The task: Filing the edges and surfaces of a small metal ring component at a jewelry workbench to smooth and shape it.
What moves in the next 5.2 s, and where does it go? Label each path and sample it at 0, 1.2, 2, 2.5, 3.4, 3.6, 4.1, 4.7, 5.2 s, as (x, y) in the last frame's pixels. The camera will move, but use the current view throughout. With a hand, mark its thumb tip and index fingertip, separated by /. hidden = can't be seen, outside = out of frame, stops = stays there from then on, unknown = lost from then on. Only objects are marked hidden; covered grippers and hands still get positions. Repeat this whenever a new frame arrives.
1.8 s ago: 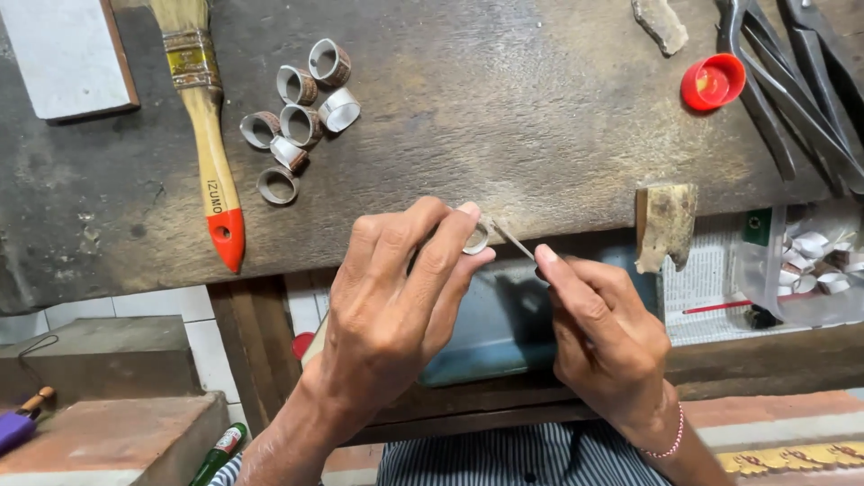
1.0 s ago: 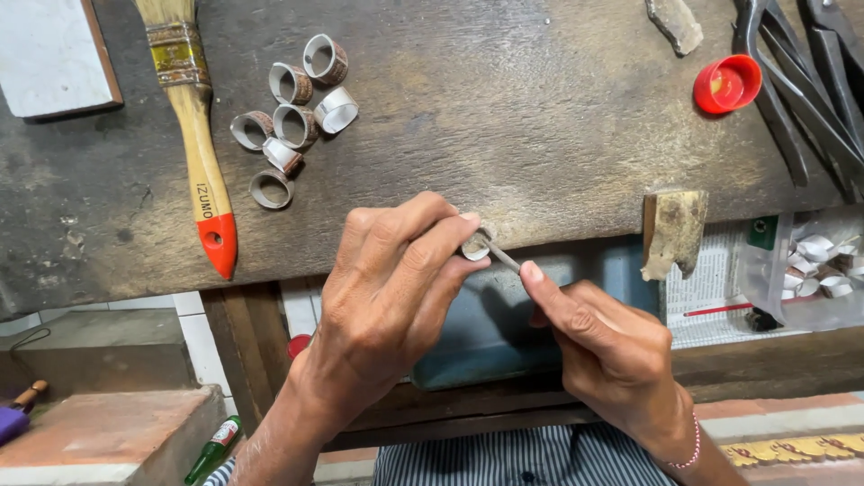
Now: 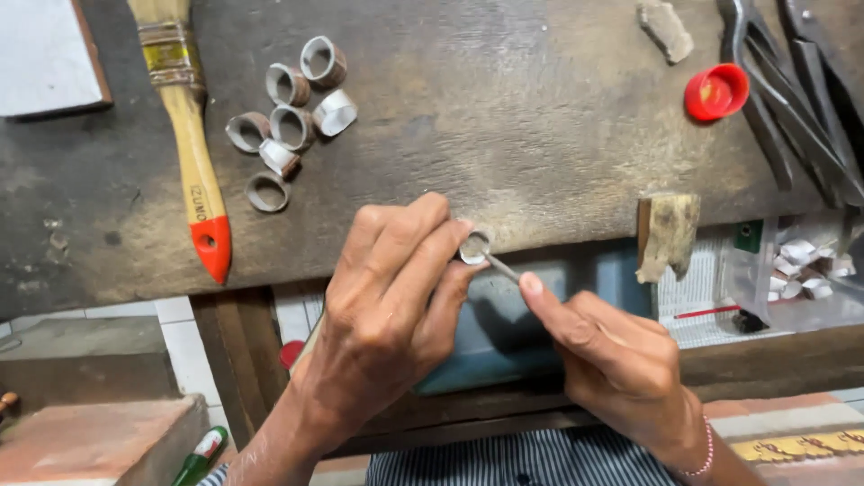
thin metal needle file: (504, 267) (499, 249) stops
right hand: (562, 309)/(530, 283) (562, 288)/(529, 257) (592, 279)/(530, 254) (591, 280)/(532, 255) (576, 278)/(528, 256) (582, 283)/(526, 258) (582, 284)/(527, 260) (569, 284)/(522, 256) (585, 276)/(525, 256)

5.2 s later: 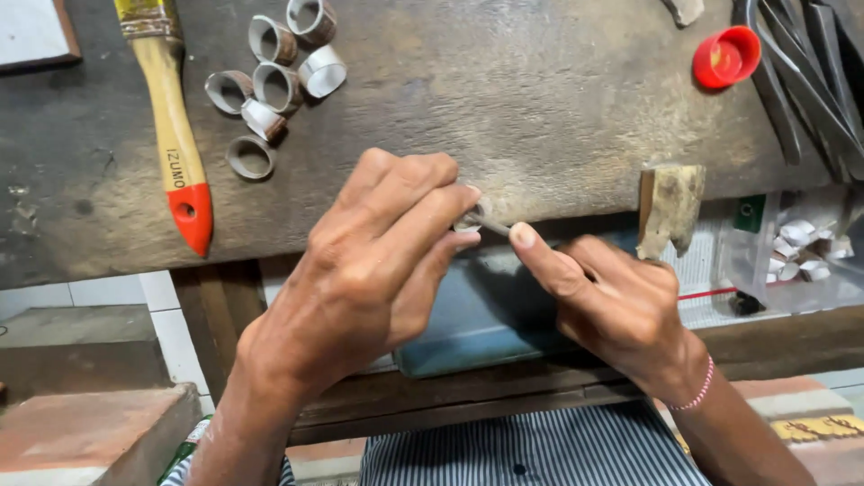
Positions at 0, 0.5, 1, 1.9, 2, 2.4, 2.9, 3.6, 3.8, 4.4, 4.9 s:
small silver ring: (468, 217) (465, 217) (465, 220) (460, 219) (457, 222) (458, 222) (459, 221) (457, 222) (458, 222) (503, 251) (573, 287)
thin metal needle file: (495, 227) (498, 230) (500, 237) (494, 225) (500, 234) (490, 221) (494, 219) (498, 226) (501, 227) (577, 236) (588, 280)
left hand: (475, 226)/(469, 192) (468, 225)/(469, 204) (461, 223)/(467, 211) (453, 223)/(467, 211) (454, 232)/(462, 217) (451, 221)/(468, 212) (451, 223)/(469, 215) (452, 222)/(465, 222) (456, 225)/(469, 217) (500, 270)/(507, 227) (568, 313)/(582, 263)
right hand: (586, 253)/(525, 231) (582, 261)/(529, 240) (580, 264)/(527, 243) (562, 253)/(518, 232) (589, 259)/(529, 242) (566, 245)/(516, 231) (581, 245)/(520, 229) (589, 253)/(527, 236) (591, 256)/(529, 240) (599, 275)/(577, 257) (595, 309)/(583, 283)

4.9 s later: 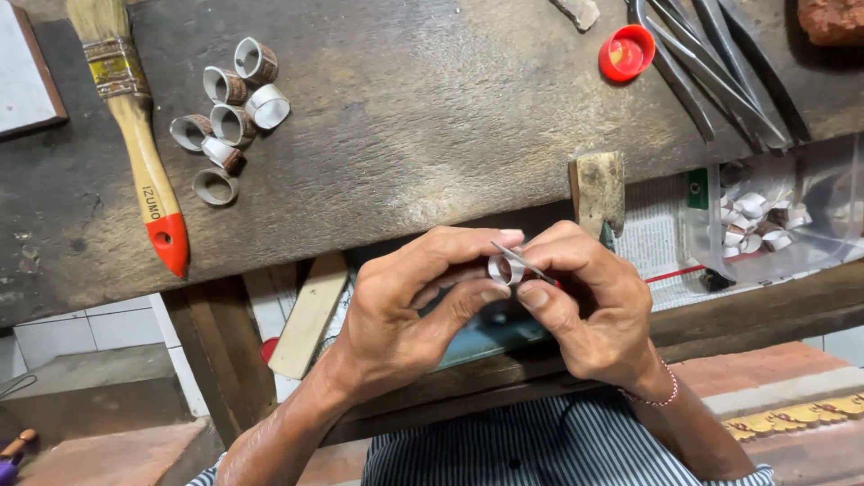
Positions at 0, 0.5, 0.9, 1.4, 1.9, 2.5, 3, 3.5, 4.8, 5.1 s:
thin metal needle file: (524, 262) (517, 261) (514, 259) (519, 257) (523, 242) (521, 252) (505, 255) (502, 251) stops
left hand: (496, 291)/(506, 245) (493, 291)/(502, 253) (498, 296)/(505, 246) (500, 304)/(497, 286) (498, 300)/(491, 248) (495, 285)/(481, 242) (496, 281)/(500, 262) (512, 290)/(496, 283) (517, 292)/(524, 276) (515, 287)/(495, 277)
right hand: (530, 288)/(521, 266) (522, 282)/(521, 261) (527, 282)/(521, 259) (530, 270)/(532, 251) (529, 260)/(532, 245) (533, 270)/(533, 251) (527, 273)/(531, 251) (528, 271)/(528, 249) (533, 267)/(522, 242) (527, 269)/(529, 235)

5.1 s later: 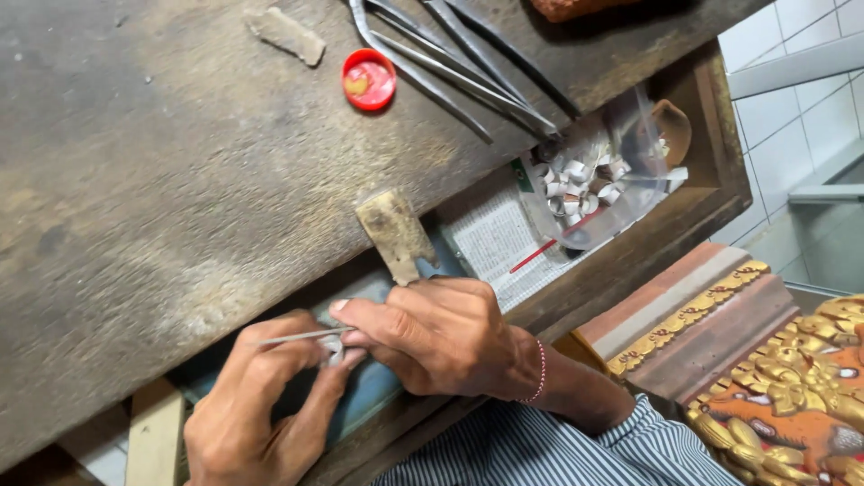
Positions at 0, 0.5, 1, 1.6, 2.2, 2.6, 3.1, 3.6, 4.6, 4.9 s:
small silver ring: (332, 350) (336, 339) (330, 354) (350, 335) (395, 310) (420, 295) (425, 310) (412, 302) (399, 287) (401, 287)
thin metal needle file: (304, 335) (338, 339) (311, 347) (367, 350) (492, 290) (462, 282) (447, 297) (440, 292) (430, 276) (418, 287)
left hand: (352, 354)/(323, 356) (342, 354)/(342, 344) (320, 333)/(339, 358) (353, 360)/(354, 315) (416, 332)/(412, 294) (438, 319)/(433, 284) (443, 337)/(417, 307) (424, 322)/(409, 295) (402, 301)/(397, 276) (397, 297)/(392, 282)
right hand: (346, 341)/(335, 304) (372, 367)/(352, 323) (343, 371)/(336, 326) (361, 372)/(368, 317) (516, 297)/(510, 282) (478, 292)/(467, 275) (449, 314)/(443, 288) (445, 307)/(437, 280) (487, 294)/(460, 282) (486, 309)/(451, 294)

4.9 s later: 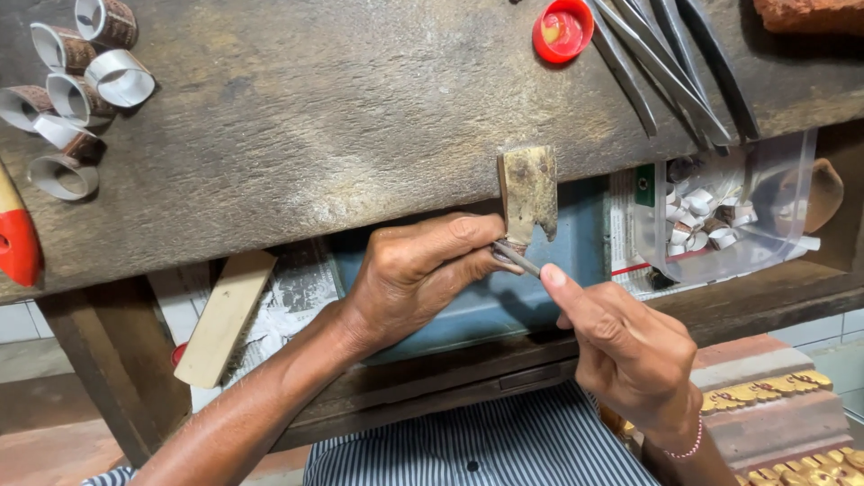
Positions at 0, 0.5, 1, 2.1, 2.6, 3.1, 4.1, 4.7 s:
thin metal needle file: (520, 259) (504, 252) (533, 250) (520, 251) (497, 248) (526, 264) (524, 255) (529, 266)
right hand: (581, 303)/(552, 276) (578, 283)/(536, 266) (581, 299)/(565, 270) (584, 290)/(556, 270) (577, 283)/(534, 263) (601, 300)/(564, 284) (602, 291)/(564, 276) (610, 300)/(570, 289)

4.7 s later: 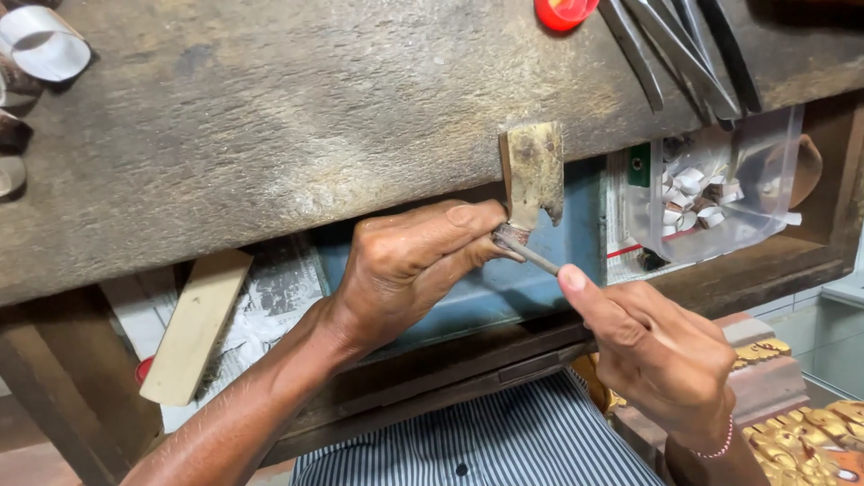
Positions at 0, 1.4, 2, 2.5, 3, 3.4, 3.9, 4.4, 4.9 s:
thin metal needle file: (529, 254) (530, 243) (523, 243) (510, 229) (495, 214) (510, 233) (497, 218) (494, 218) (484, 205)
left hand: (504, 251)/(500, 224) (506, 248)/(514, 227) (503, 246)/(508, 233) (505, 249)/(512, 231) (505, 249)/(511, 233) (508, 247)/(515, 240) (508, 248)/(515, 225) (504, 248)/(511, 220) (508, 248)/(502, 236)
right hand: (614, 285)/(576, 277) (623, 280)/(573, 266) (621, 281)/(561, 259) (601, 270)/(550, 252) (592, 262)/(540, 234) (593, 269)/(549, 251) (594, 263)/(541, 240) (596, 262)/(539, 237) (587, 249)/(538, 223)

